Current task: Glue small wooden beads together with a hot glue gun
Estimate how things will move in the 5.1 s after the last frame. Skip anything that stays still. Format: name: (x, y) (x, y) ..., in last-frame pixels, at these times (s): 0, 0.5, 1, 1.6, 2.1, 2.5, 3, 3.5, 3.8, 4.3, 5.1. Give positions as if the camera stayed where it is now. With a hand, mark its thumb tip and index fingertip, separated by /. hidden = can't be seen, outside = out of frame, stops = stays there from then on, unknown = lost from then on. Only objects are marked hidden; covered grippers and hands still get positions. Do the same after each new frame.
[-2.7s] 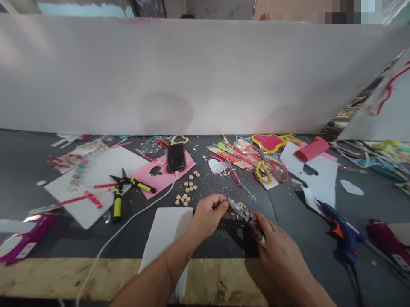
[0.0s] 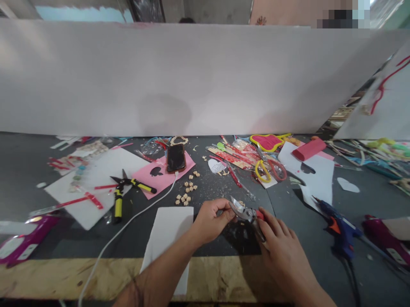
left hand: (235, 210)/(237, 219) (235, 209)/(236, 218) (234, 209)/(236, 218) (234, 207)/(237, 214) (241, 216)/(238, 224) (236, 206)/(236, 211) (232, 207)/(235, 215) (236, 210)/(238, 218) (234, 211)/(236, 218) (236, 209)/(236, 216) (236, 210)/(238, 221)
right hand: (265, 236)/(254, 221) (257, 232)/(257, 208) (255, 229)/(254, 212) (255, 228)/(253, 206) (259, 233)/(254, 210) (255, 227)/(254, 208) (255, 228)/(256, 214) (257, 230)/(251, 216) (254, 231)/(252, 217) (254, 229)/(251, 207) (257, 231)/(254, 204)

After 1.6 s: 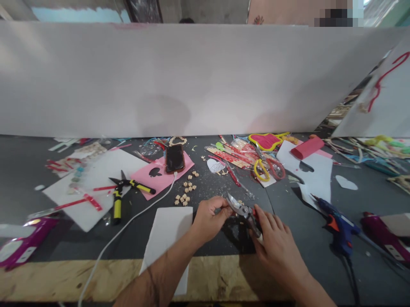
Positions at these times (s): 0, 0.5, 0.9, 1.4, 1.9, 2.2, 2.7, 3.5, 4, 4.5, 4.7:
left hand: (232, 206)/(235, 213) (239, 214)/(236, 222) (234, 205)/(234, 210) (231, 206)/(234, 214) (235, 209)/(237, 217) (232, 210)/(234, 217) (234, 208)/(235, 215) (234, 209)/(236, 220) (236, 207)/(236, 216) (231, 206)/(234, 208) (231, 207)/(235, 211)
right hand: (254, 227)/(252, 205) (258, 232)/(252, 209) (254, 225)/(252, 206) (253, 227)/(255, 212) (256, 229)/(250, 215) (253, 229)/(251, 215) (253, 227)/(250, 206) (256, 229)/(252, 203) (255, 228)/(248, 204) (253, 225)/(250, 202) (253, 227)/(251, 201)

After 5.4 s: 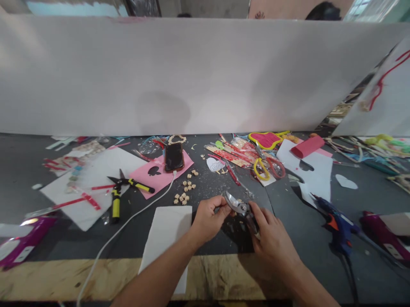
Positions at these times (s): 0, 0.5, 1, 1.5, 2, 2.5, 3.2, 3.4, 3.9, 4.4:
red-handled pruning shears: (243, 210) (244, 208) (245, 210) (243, 209) (245, 209) (245, 208) (243, 208) (243, 207) (249, 210) (275, 196)
right hand: (255, 226)/(249, 204) (253, 224)/(250, 201) (256, 228)/(250, 201) (255, 225)/(248, 203) (254, 224)/(251, 200) (256, 227)/(248, 212) (249, 223)/(250, 200) (250, 222)/(250, 201) (250, 220)/(247, 208) (277, 205)/(282, 192)

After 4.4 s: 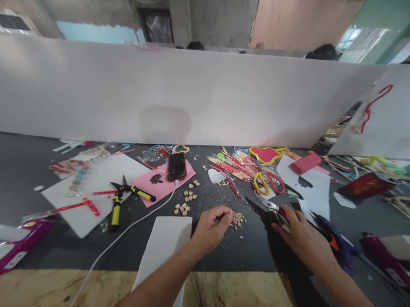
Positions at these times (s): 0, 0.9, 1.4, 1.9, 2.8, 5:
red-handled pruning shears: (274, 211) (277, 216) (279, 219) stops
left hand: (231, 214)/(236, 221) (231, 220)/(234, 222) (229, 221)/(231, 222) (227, 224)/(232, 220) (224, 203)/(224, 199) unknown

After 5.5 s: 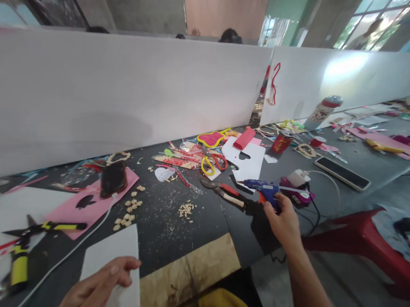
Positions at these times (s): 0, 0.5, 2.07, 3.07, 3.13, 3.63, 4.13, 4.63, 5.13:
blue hot glue gun: (266, 191) (265, 198) (230, 214) (205, 231) (203, 233) (202, 234) (203, 234) (201, 235) (204, 237)
right hand: (267, 202)/(272, 195) (257, 202)/(250, 202) (227, 221)/(221, 227) unknown

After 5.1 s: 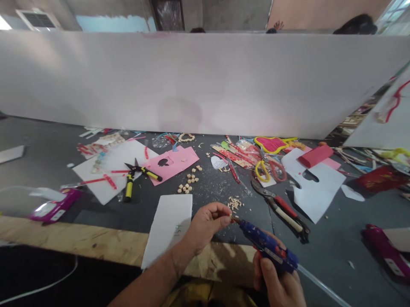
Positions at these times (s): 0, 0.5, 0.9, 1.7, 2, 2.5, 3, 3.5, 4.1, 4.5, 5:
blue hot glue gun: (270, 245) (270, 245) (269, 245) (293, 238) (292, 219) (295, 230) (298, 231) stops
small wooden bead: (231, 217) (231, 217) (230, 217) (225, 222) (225, 224) (222, 223) (223, 224) (232, 224) (234, 227) (231, 222) (218, 213)
small wooden bead: hidden hidden hidden hidden hidden hidden hidden (236, 225) (236, 228) (232, 223) (220, 214)
left hand: (234, 218)/(231, 214) (232, 217)/(231, 214) (232, 216)/(230, 213) (225, 220)/(224, 218) (225, 223)/(223, 221) (223, 223)/(222, 221) (223, 224)/(223, 222) (230, 224)/(232, 224) (230, 225)/(234, 227) (226, 221)/(230, 222) (216, 212)/(219, 214)
right hand: (260, 253)/(255, 259) (263, 253)/(258, 262) (264, 252)/(257, 260) (298, 239)/(308, 256) (297, 220)/(301, 227) (302, 226)/(302, 225) (239, 215)/(236, 218) (237, 226)/(235, 229) (237, 227)/(234, 233) (237, 228)/(235, 220) (291, 243)/(289, 234)

